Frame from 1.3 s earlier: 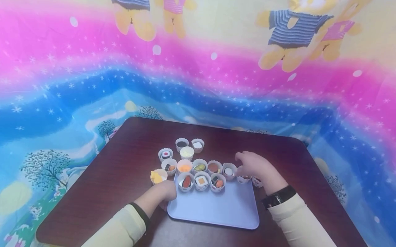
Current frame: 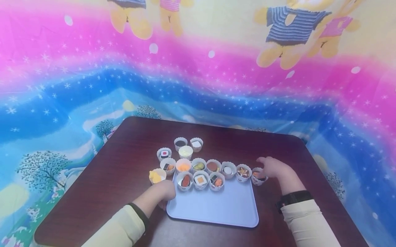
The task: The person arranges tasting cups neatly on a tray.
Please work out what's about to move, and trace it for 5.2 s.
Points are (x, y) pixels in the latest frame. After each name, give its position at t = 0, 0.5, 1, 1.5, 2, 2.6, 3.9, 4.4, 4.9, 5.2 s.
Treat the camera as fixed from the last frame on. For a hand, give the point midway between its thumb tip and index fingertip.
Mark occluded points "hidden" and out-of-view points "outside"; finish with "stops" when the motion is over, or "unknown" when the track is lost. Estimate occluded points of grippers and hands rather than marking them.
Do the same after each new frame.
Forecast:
paper cup with orange roe sushi: (259, 176) (258, 176) (258, 176) (260, 174) (263, 168) (251, 171) (231, 180) stops
right hand: (257, 169) (254, 177) (254, 175) (257, 175) (260, 168) (248, 172) (229, 183) stops

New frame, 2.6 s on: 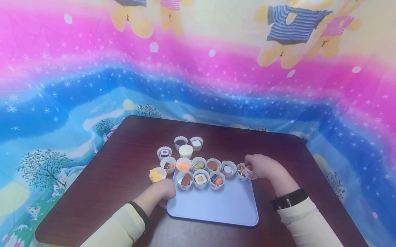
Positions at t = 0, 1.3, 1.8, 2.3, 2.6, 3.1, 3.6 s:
paper cup with orange roe sushi: (251, 170) (231, 180) (231, 182) stops
right hand: (248, 171) (229, 182) (227, 183) (227, 184) (227, 182) (225, 173) (211, 154)

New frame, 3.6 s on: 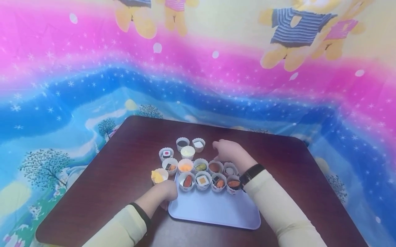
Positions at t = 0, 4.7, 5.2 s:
paper cup with white square sushi: (199, 145) (258, 183) (251, 186)
right hand: (214, 156) (256, 184) (248, 186)

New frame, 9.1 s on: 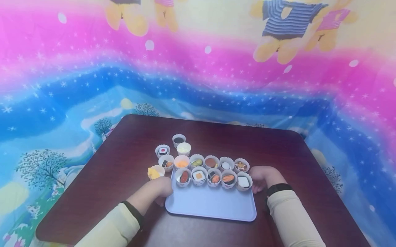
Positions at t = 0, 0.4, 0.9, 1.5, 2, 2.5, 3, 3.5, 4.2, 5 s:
paper cup with yellow food: (155, 173) (155, 173) (155, 173) (157, 175) (157, 174) (158, 172) (171, 182) (183, 195) stops
left hand: (168, 193) (166, 184) (155, 167) (158, 171) (158, 170) (160, 169) (172, 181) (185, 195) (187, 197) (186, 193)

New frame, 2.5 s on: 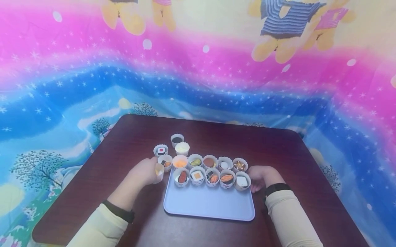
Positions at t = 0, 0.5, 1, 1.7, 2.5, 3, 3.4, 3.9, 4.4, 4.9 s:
paper cup with yellow food: (157, 172) (169, 182) (182, 195) stops
left hand: (158, 169) (170, 181) (183, 195) (185, 197) (185, 193) (176, 176) (166, 162) (167, 161) stops

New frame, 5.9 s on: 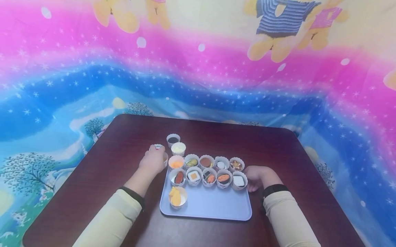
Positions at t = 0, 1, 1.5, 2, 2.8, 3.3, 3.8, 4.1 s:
paper cup with seaweed-banded shrimp sushi: (161, 161) (172, 160) (193, 178) (197, 186) (197, 191) (196, 194) stops
left hand: (164, 156) (176, 159) (196, 177) (202, 184) (203, 187) (201, 197) (195, 170) (175, 146)

